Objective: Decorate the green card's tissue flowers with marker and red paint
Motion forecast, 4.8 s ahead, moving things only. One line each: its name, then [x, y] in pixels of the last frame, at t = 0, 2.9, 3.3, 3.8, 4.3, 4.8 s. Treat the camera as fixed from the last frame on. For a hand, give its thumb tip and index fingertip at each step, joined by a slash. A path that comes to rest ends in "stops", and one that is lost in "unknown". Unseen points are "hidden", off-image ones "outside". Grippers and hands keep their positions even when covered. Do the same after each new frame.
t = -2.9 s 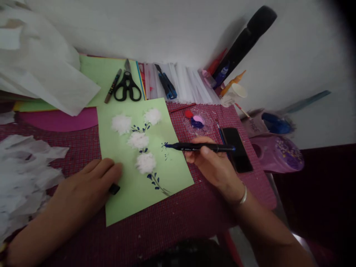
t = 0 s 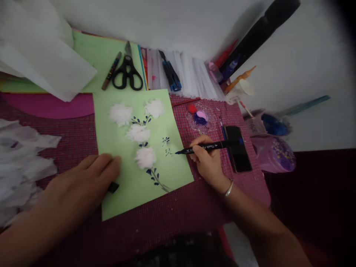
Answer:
black marker with blue tip: [208, 146] outside [200, 134] [162, 68] [157, 72] [157, 72]
black marker cap: [113, 188] hidden [178, 109] [157, 53] [155, 57] [155, 57]

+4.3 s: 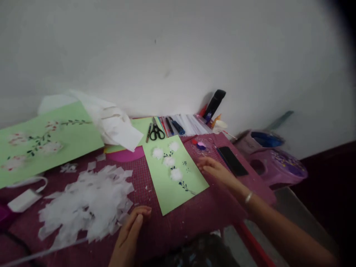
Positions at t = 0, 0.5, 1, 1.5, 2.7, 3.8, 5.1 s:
black marker with blue tip: [170, 127] [170, 127] [170, 127] [170, 127] [167, 127] [210, 189] [208, 162]
black marker cap: [167, 120] [167, 120] [167, 120] [167, 120] hidden [174, 200] [198, 239]
green card with white tissue flowers and blue leaves: [172, 169] [173, 169] [172, 169] [171, 171] [173, 175] [168, 175] [168, 175]
left hand: [139, 215]/[145, 215] [154, 209]/[153, 206] [156, 224]/[152, 217] [168, 213]/[168, 217] [155, 209]/[158, 219] [180, 213]/[174, 216] [206, 224]/[206, 205]
right hand: [200, 167]/[197, 161] [211, 178]/[207, 172] [206, 181]/[199, 171] [204, 189]/[195, 181] [167, 126]/[166, 124] [206, 187]/[204, 193] [202, 161]/[200, 161]

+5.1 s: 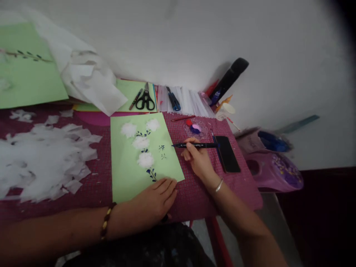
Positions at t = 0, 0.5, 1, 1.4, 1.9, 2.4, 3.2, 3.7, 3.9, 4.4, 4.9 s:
black marker with blue tip: [195, 145] [187, 161] [184, 162] [183, 163] [185, 161] [185, 161] [185, 162] [187, 160] [187, 161] [193, 152] [193, 161]
black marker cap: [166, 218] hidden hidden hidden hidden hidden hidden hidden hidden hidden [159, 183]
left hand: [171, 211]/[178, 192] [172, 209]/[178, 192] [172, 209]/[179, 193] [173, 209]/[178, 194] [173, 209]/[179, 194] [173, 208]/[179, 194] [173, 209]/[179, 195] [173, 211]/[179, 195] [173, 210]/[179, 196] [173, 211]/[178, 195] [166, 182]/[154, 192]
right hand: [186, 142]/[185, 143] [177, 161]/[176, 161] [175, 166]/[173, 165] [174, 167]/[171, 166] [176, 165]/[174, 164] [177, 164]/[174, 163] [177, 167]/[175, 169] [177, 165]/[175, 166] [178, 165]/[176, 168] [185, 153]/[185, 151] [190, 164]/[190, 165]

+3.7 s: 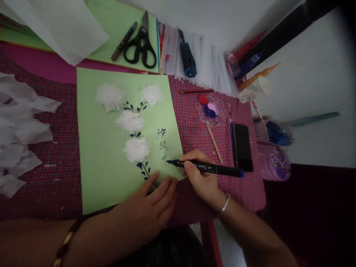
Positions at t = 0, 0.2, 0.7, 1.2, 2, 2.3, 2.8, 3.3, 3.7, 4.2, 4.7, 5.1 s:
black marker with blue tip: [205, 168] [203, 169] [215, 156] [222, 177] [216, 230] [219, 230] [285, 136] [240, 114] [242, 114] [252, 124] [215, 154] [205, 163]
black marker cap: hidden hidden hidden [154, 185] [157, 212] [158, 224] [160, 226] [157, 221] [159, 223] hidden hidden hidden
left hand: [168, 216]/[178, 197] [168, 216]/[177, 197] [169, 218]/[177, 197] [163, 187]/[145, 197] unknown
right hand: [182, 163]/[179, 165] [183, 163]/[180, 168] [199, 150]/[198, 146] [213, 181]/[207, 174] [213, 256]/[196, 255] [209, 248]/[201, 260] [285, 122]/[274, 127] [235, 108]/[233, 112] [232, 109]/[233, 113] [250, 115]/[241, 116] [206, 150]/[205, 152] [188, 162]/[185, 157]

